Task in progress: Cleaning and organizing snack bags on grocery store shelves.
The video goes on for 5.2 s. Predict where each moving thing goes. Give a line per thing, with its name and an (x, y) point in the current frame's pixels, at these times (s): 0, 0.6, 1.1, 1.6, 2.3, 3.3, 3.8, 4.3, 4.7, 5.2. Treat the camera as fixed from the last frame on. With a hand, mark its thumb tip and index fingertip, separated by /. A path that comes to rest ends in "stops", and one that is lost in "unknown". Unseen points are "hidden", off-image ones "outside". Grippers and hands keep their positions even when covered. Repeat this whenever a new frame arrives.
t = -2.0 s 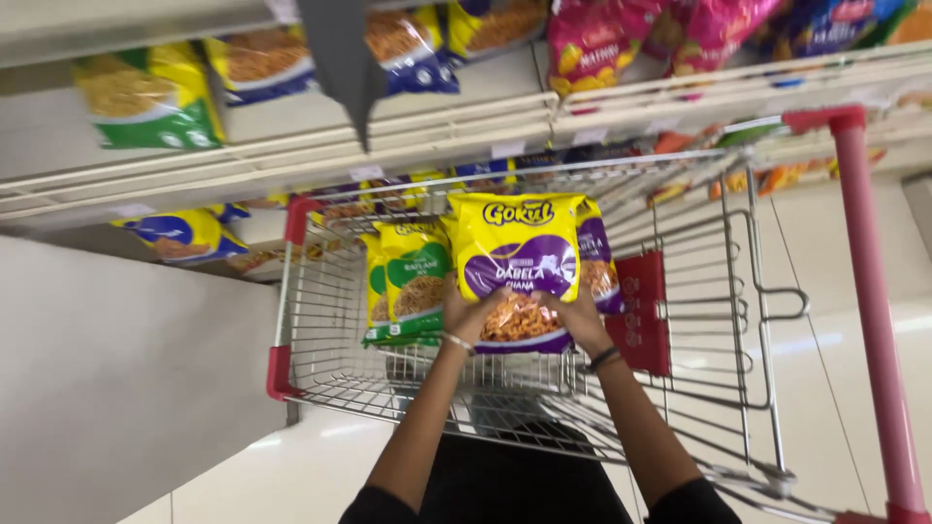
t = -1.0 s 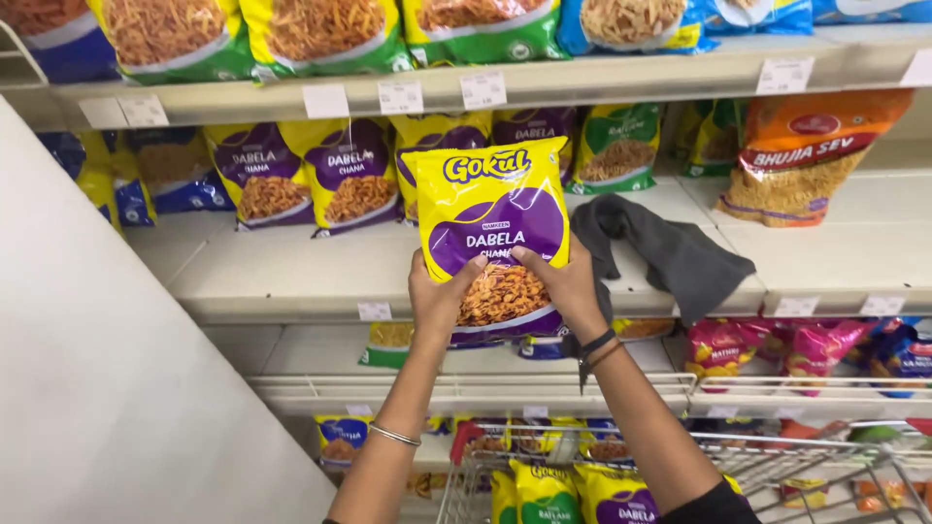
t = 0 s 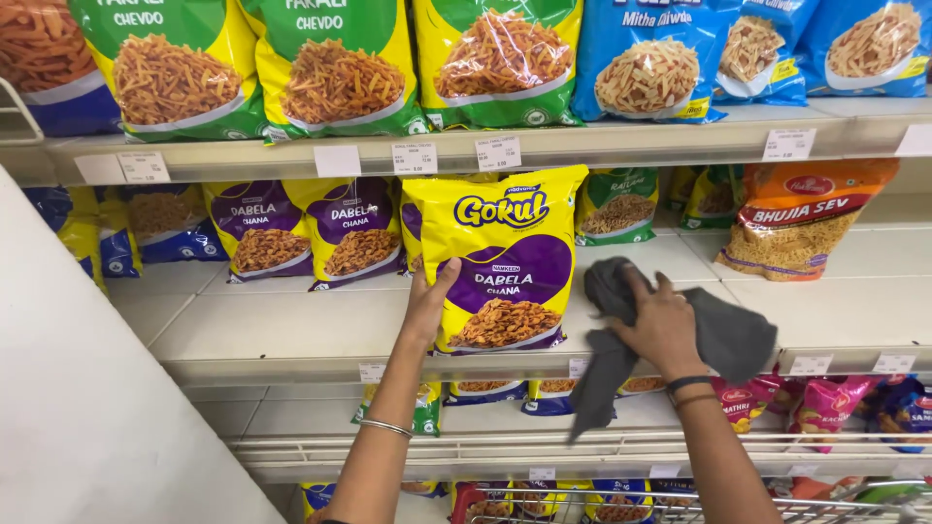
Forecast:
yellow and purple Dabela Chana bag: (497, 262) (469, 269) (486, 257) (478, 244) (472, 284) (439, 308) (470, 300) (474, 295) (477, 291) (536, 276)
dark gray cloth: (670, 332) (546, 279) (559, 353) (528, 345) (565, 333) (532, 378) (657, 499) (658, 422) (674, 323) (696, 322)
left hand: (457, 262)/(459, 245) (438, 261)/(451, 245) (432, 259)/(449, 241) (426, 260)/(448, 243) (468, 308)/(431, 294) (401, 333)/(412, 290) (479, 314)/(404, 289) (498, 307)/(409, 289) (521, 297)/(425, 288) (591, 285)/(498, 277)
right hand: (607, 325)/(625, 270) (515, 270)/(503, 224) (535, 387)/(517, 379) (509, 369)/(484, 351) (542, 306)/(544, 288) (535, 349)/(530, 335) (651, 512)/(648, 482) (658, 453)/(658, 415) (636, 300)/(625, 267) (607, 260)/(602, 227)

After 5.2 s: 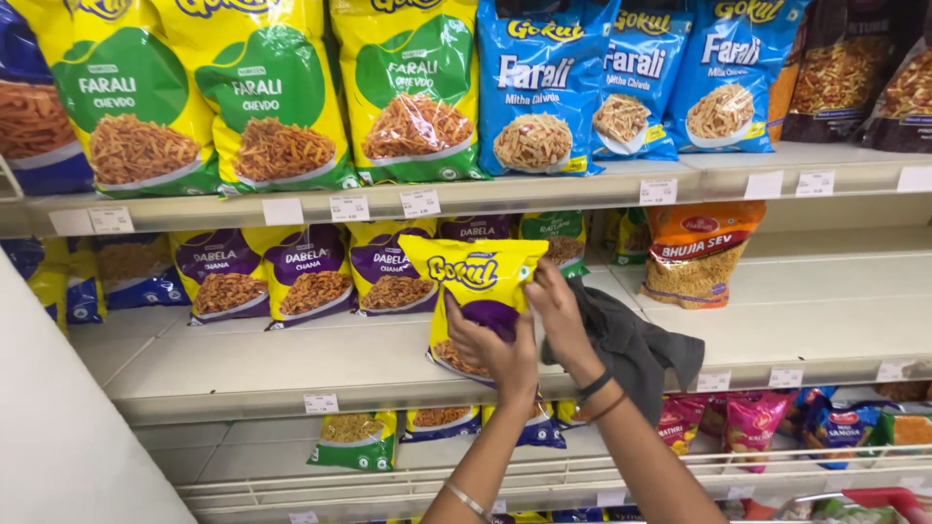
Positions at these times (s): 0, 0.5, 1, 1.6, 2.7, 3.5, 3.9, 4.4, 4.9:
yellow and purple Dabela Chana bag: (475, 303) (480, 312) (481, 296) (489, 308) (494, 271) (482, 264) (484, 256) (492, 244) (492, 244)
left hand: (521, 308)/(443, 305) (423, 249)/(423, 248) (423, 227)/(422, 222) (436, 274)/(445, 274) (490, 306)/(443, 260) (461, 316)/(455, 256) (455, 314)/(460, 263) (555, 457)/(561, 449) outside
right hand: (532, 286)/(530, 259) (533, 254)/(532, 237) (551, 205)/(543, 199) (566, 251)/(555, 255) (512, 315)/(539, 273) (503, 309)/(526, 250) (502, 304)/(525, 252) (578, 451)/(573, 426) outside

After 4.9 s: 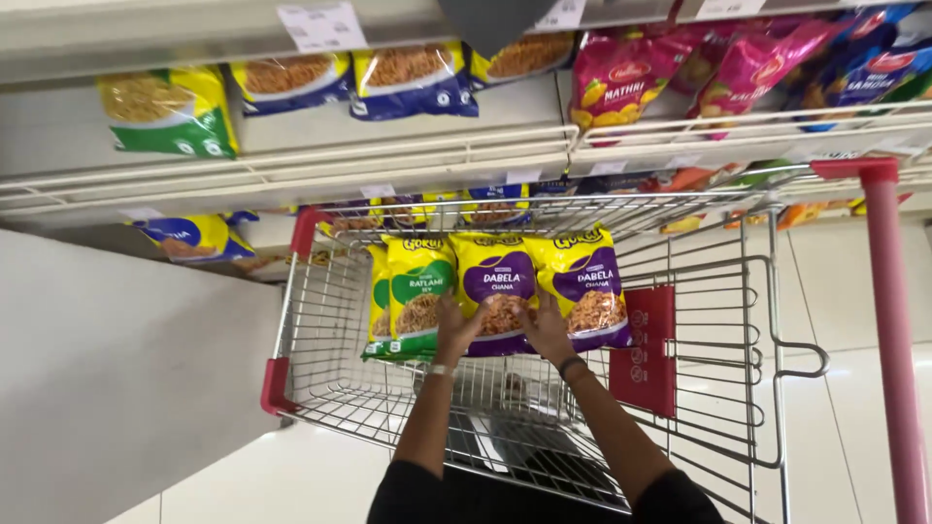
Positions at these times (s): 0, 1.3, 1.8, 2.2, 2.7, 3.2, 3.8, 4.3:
yellow and purple Dabela Chana bag: (495, 291) (460, 310) (273, 311) hidden hidden outside outside outside
dark gray cloth: (502, 17) (502, 17) (502, 17) (502, 17) outside outside outside (428, 45)
left hand: (489, 301)/(459, 287) (459, 332)/(445, 308) (317, 327)/(256, 255) outside outside outside outside outside
right hand: (515, 307)/(536, 280) (482, 322)/(493, 287) (373, 301)/(417, 216) outside outside unknown

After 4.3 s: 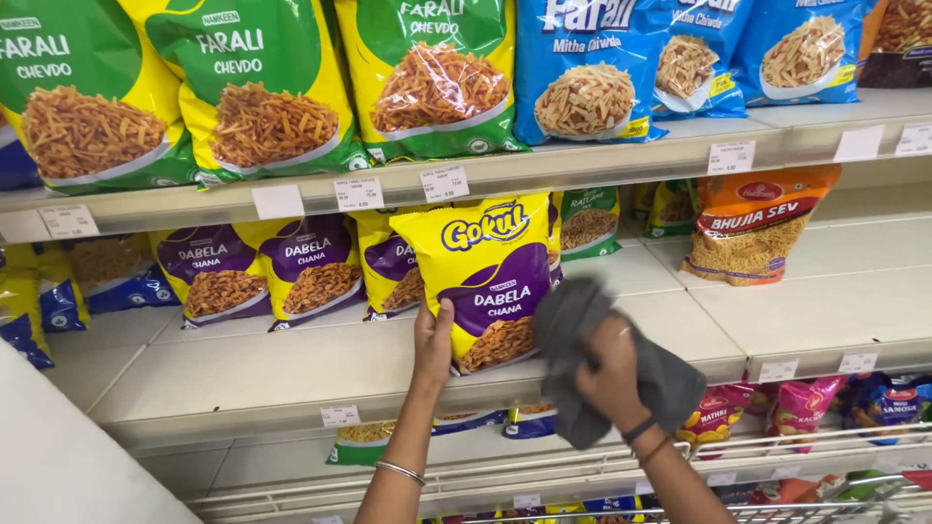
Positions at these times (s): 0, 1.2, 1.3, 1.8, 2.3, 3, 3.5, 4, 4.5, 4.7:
yellow and purple Dabela Chana bag: (485, 284) (428, 352) (430, 350) (439, 318) (470, 297) (276, 304) (176, 306) (168, 290) (177, 291) (189, 290)
dark gray cloth: (612, 364) (553, 361) (557, 363) (631, 330) (633, 315) stops
left hand: (447, 301)/(451, 282) (408, 367)/(417, 338) (402, 368)/(413, 335) (434, 326)/(361, 311) (458, 317)/(390, 291) (290, 352)/(258, 324) (194, 328)/(149, 312) (231, 331)/(155, 293) (236, 327)/(202, 285) (235, 325)/(206, 284)
right hand: (584, 361)/(583, 336) (511, 327)/(510, 310) (514, 327)/(515, 313) (587, 302)/(598, 278) (490, 320)/(501, 277) (312, 350)/(338, 300) (226, 363)/(254, 293) (251, 345)/(261, 271) (254, 343)/(232, 280) (260, 343)/(239, 281)

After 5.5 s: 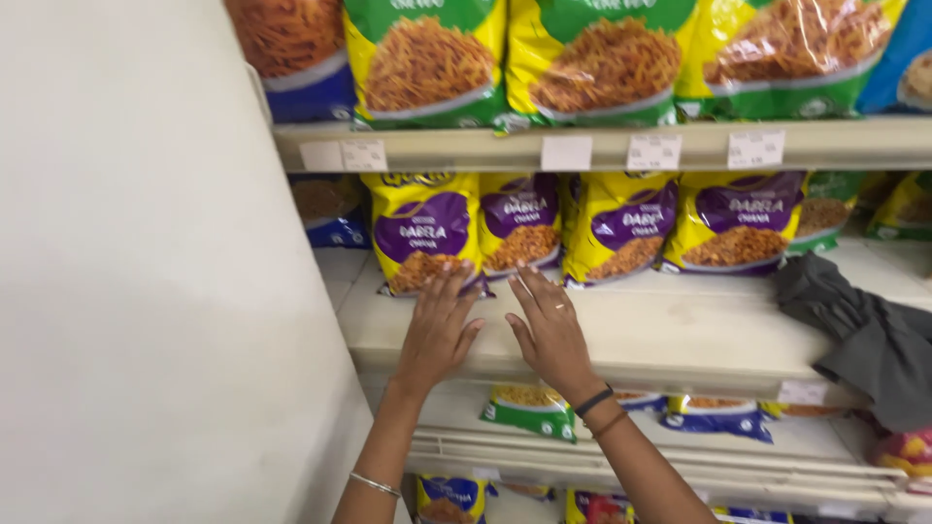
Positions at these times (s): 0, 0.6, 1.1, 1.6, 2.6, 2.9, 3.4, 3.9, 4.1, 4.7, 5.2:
yellow and purple Dabela Chana bag: hidden outside outside outside outside (862, 474) (684, 263) (671, 268) (660, 270) (652, 261) (653, 260)
dark gray cloth: (862, 332) (862, 332) (862, 332) (862, 332) (862, 332) (862, 332) (862, 332) (864, 351) (795, 292) (686, 350) (680, 356)
left hand: (484, 321)/(478, 283) outside outside outside outside outside/(752, 463) (654, 293)/(611, 243) (618, 279)/(588, 239) (607, 268)/(592, 241) (591, 263)/(591, 244) (590, 265)/(588, 244)
right hand: (508, 317)/(513, 276) outside outside outside outside (809, 521)/(806, 464) (677, 298)/(701, 254) (769, 322)/(784, 277) (790, 311)/(877, 290) (660, 396)/(628, 380) (648, 391)/(630, 372)

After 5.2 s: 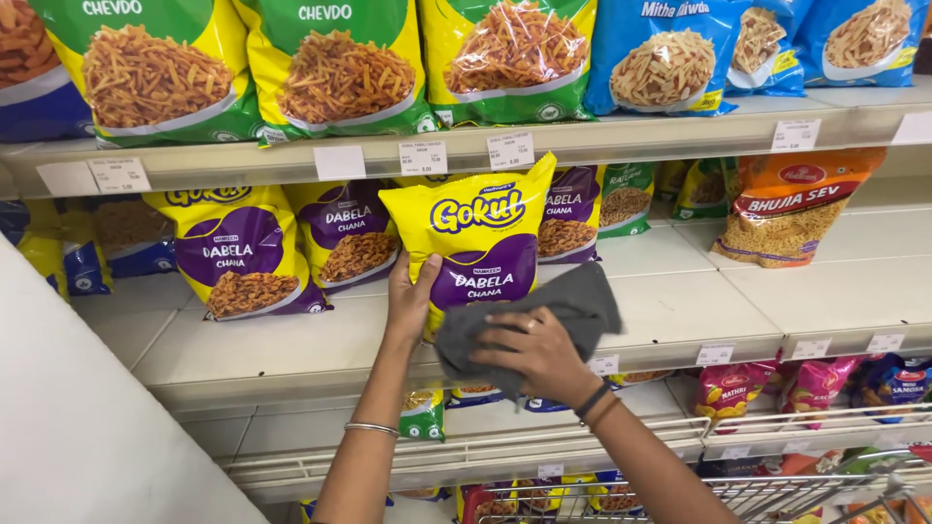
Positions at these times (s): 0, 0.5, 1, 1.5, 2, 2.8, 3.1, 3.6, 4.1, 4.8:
yellow and purple Dabela Chana bag: (475, 247) (475, 254) (454, 251) (444, 268) (447, 272) (500, 262) (505, 260) (503, 262) (500, 260) (484, 260)
dark gray cloth: (532, 332) (564, 288) (535, 260) (549, 303) (567, 304) (683, 326) stops
left hand: (437, 257)/(438, 237) (435, 248)/(431, 236) (487, 279)/(428, 248) (444, 301)/(398, 255) (450, 298)/(403, 257) (437, 235)/(414, 224) (425, 206)/(426, 198) (409, 200)/(404, 183) (430, 213)/(432, 215) (556, 197)/(548, 165)
right hand: (497, 369)/(476, 354) (552, 252)/(546, 246) (525, 242)/(523, 224) (510, 258)/(516, 238) (550, 304)/(536, 279) (565, 209)/(564, 185) (572, 185)/(568, 171) (587, 189)/(578, 190) (577, 197)/(569, 200) (510, 313)/(533, 247)

